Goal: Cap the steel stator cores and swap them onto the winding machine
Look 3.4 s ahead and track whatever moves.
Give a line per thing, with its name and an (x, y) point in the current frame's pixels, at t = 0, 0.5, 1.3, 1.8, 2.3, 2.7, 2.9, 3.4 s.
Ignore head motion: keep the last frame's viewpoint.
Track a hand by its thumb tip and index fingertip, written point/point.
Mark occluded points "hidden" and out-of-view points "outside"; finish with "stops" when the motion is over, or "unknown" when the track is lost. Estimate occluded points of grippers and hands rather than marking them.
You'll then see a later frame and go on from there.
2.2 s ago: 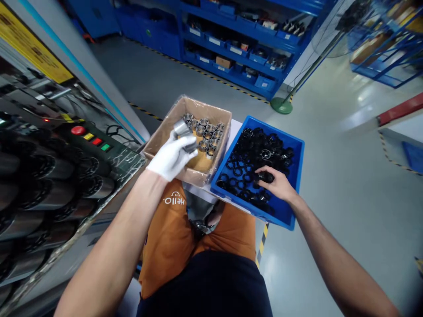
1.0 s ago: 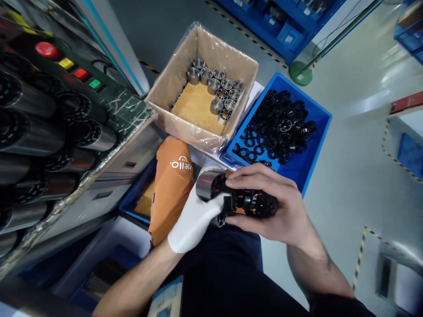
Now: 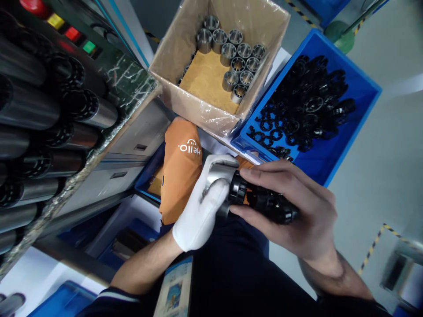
steel stator core: (220, 180) (212, 184) (207, 173) (204, 166) (191, 155) (175, 159) (194, 165) hidden
steel stator core: (223, 210) hidden hidden (206, 197) (211, 176) (215, 199) (204, 191) hidden
bunch of black plastic caps: (270, 203) (258, 200) (259, 206) (254, 210) (249, 196) (244, 196) (239, 189) (235, 195)
left hand: (218, 176)/(235, 164) (238, 197)/(227, 167) unknown
right hand: (233, 205)/(240, 175) (226, 203)/(226, 180) (229, 213)/(235, 184) (223, 211)/(226, 190) (218, 194)/(227, 167) (221, 216)/(215, 183) (207, 199)/(212, 170) (212, 207)/(216, 178)

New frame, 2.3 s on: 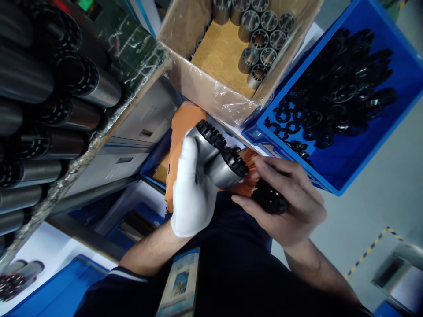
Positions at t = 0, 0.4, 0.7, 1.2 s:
steel stator core: (204, 144) (188, 147) (206, 155) hidden
steel stator core: (225, 169) (228, 194) (215, 185) hidden
bunch of black plastic caps: (271, 195) (263, 194) (257, 185) (253, 192)
left hand: (192, 131)/(217, 125) (157, 135)/(188, 135) (180, 135)/(223, 146) unknown
right hand: (231, 189)/(249, 160) (234, 214)/(229, 177) (219, 193)/(227, 162) (224, 203)/(232, 172)

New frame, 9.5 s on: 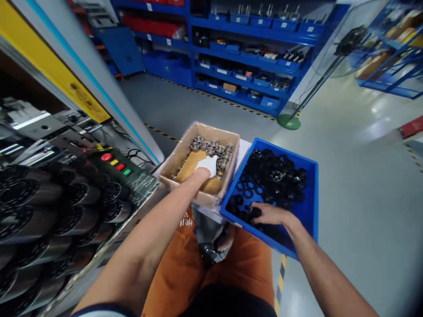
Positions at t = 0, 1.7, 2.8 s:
steel stator core: hidden (190, 261) (175, 249)
steel stator core: hidden (192, 296) (177, 281)
bunch of black plastic caps: (254, 213) (221, 271) (216, 270)
left hand: (231, 163)/(227, 155) (178, 261)/(196, 243) (151, 240)/(188, 233)
right hand: (249, 217)/(249, 212) (199, 294)/(208, 292) (199, 296)/(201, 284)

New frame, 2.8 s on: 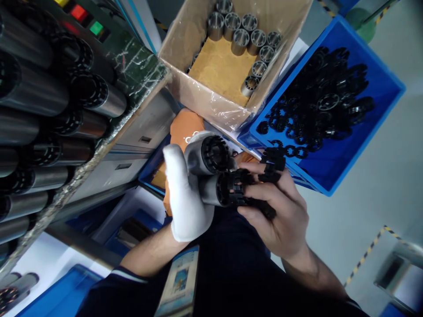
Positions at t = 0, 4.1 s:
steel stator core: (205, 155) (223, 173)
steel stator core: (211, 189) (215, 211)
bunch of black plastic caps: (259, 185) (267, 179)
left hand: (165, 134)/(221, 140) (214, 153)/(245, 190)
right hand: (234, 204)/(236, 194) (229, 182)/(229, 176)

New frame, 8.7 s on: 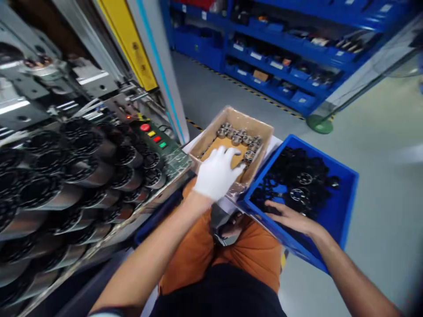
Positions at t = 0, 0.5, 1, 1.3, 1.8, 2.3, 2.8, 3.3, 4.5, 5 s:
steel stator core: hidden hidden hidden (223, 233) (217, 244) (214, 238) (211, 233) (205, 233) (208, 229) (205, 221)
steel stator core: hidden hidden hidden (222, 263) (220, 283) (217, 277) (215, 271) (218, 267) (209, 258) (216, 247)
bunch of black plastic caps: hidden (275, 210) (292, 201) (285, 226) (252, 260) (249, 263) (243, 262) (248, 258) (241, 272) (244, 266)
left hand: (236, 167)/(236, 157) (264, 160)/(256, 158) unknown

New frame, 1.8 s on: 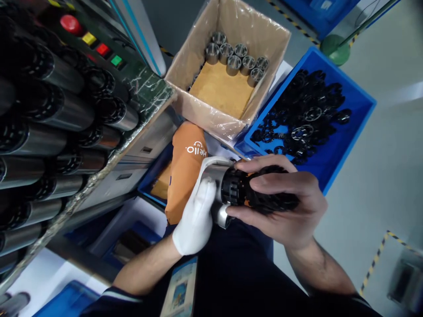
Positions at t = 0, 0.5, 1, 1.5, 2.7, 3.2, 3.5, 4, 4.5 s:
steel stator core: (215, 182) (211, 177) (208, 173) (201, 174) (203, 167) (199, 160) (197, 163) (214, 178) (216, 178)
steel stator core: (222, 216) (219, 211) (215, 207) (219, 203) (208, 196) (216, 185) (235, 207) (218, 200) (217, 203)
bunch of black plastic caps: (264, 191) (258, 195) (247, 195) (253, 191) (245, 204) (249, 199) (265, 205) (239, 192) (252, 192)
right hand: (227, 209)/(251, 185) (220, 212)/(236, 188) (225, 205)/(234, 173) (235, 197)/(235, 166) (222, 212)/(222, 191) (219, 202)/(233, 175) (232, 225)/(233, 179) (230, 194)/(227, 174) (234, 199)/(236, 168)

